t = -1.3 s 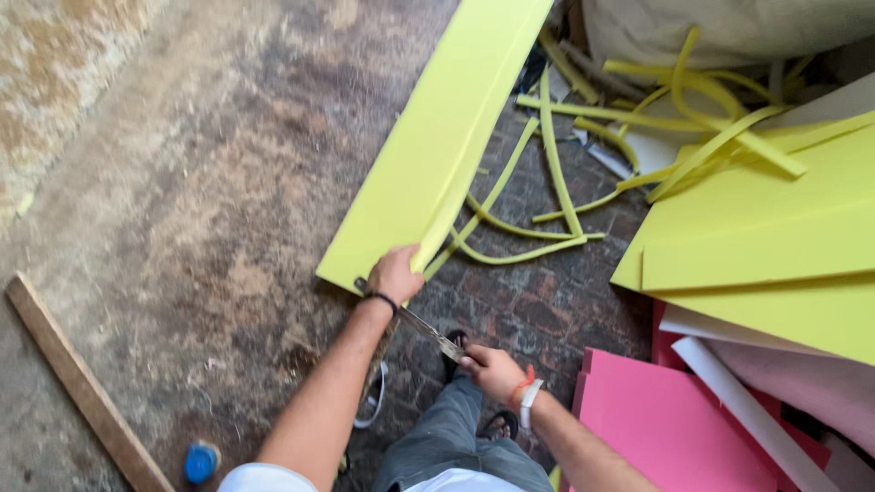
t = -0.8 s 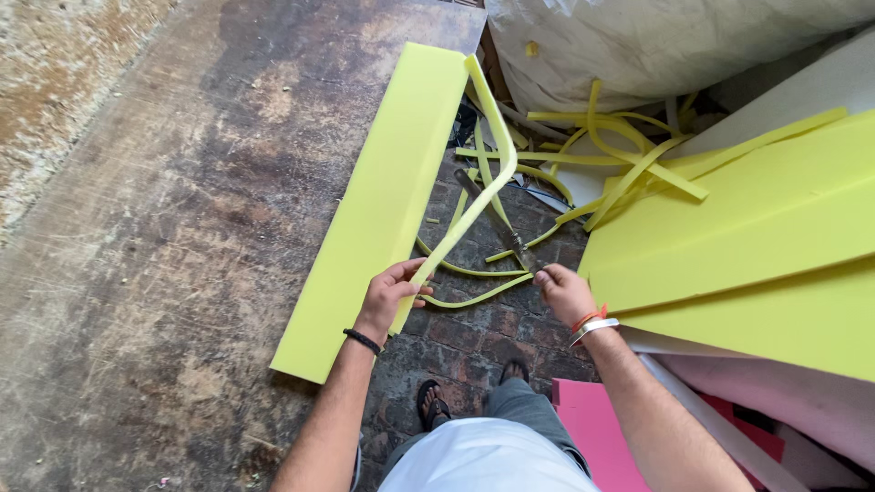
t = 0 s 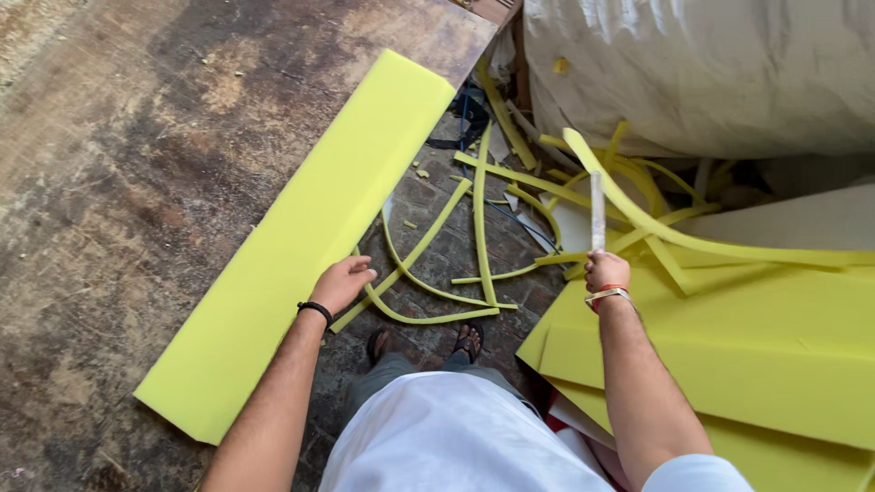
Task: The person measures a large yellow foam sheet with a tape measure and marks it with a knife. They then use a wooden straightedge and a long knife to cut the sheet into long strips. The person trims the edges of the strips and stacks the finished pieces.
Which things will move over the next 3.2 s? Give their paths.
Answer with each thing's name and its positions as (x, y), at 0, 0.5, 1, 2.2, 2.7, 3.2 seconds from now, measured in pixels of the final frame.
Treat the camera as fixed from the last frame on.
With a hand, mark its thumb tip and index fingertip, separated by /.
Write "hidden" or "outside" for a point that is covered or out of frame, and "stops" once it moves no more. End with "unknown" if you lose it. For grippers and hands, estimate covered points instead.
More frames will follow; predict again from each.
wide yellow foam strip: (304, 239) (330, 221) (342, 198) (307, 260) (314, 245) (317, 241)
long metal knife: (597, 219) (528, 179) (481, 159) (353, 179) (357, 159) (405, 150)
long thin yellow foam offcut: (711, 250) (610, 187) stops
left hand: (375, 273)/(368, 257) (331, 218)/(293, 189) (329, 187)/(312, 180) (328, 272)/(344, 272) (336, 260)/(356, 263) (378, 270)/(387, 272)
right hand: (595, 246)/(587, 250) (536, 220)/(527, 228) (498, 205)/(490, 214) (357, 228)/(359, 233) (358, 217)/(365, 226) (398, 214)/(395, 214)

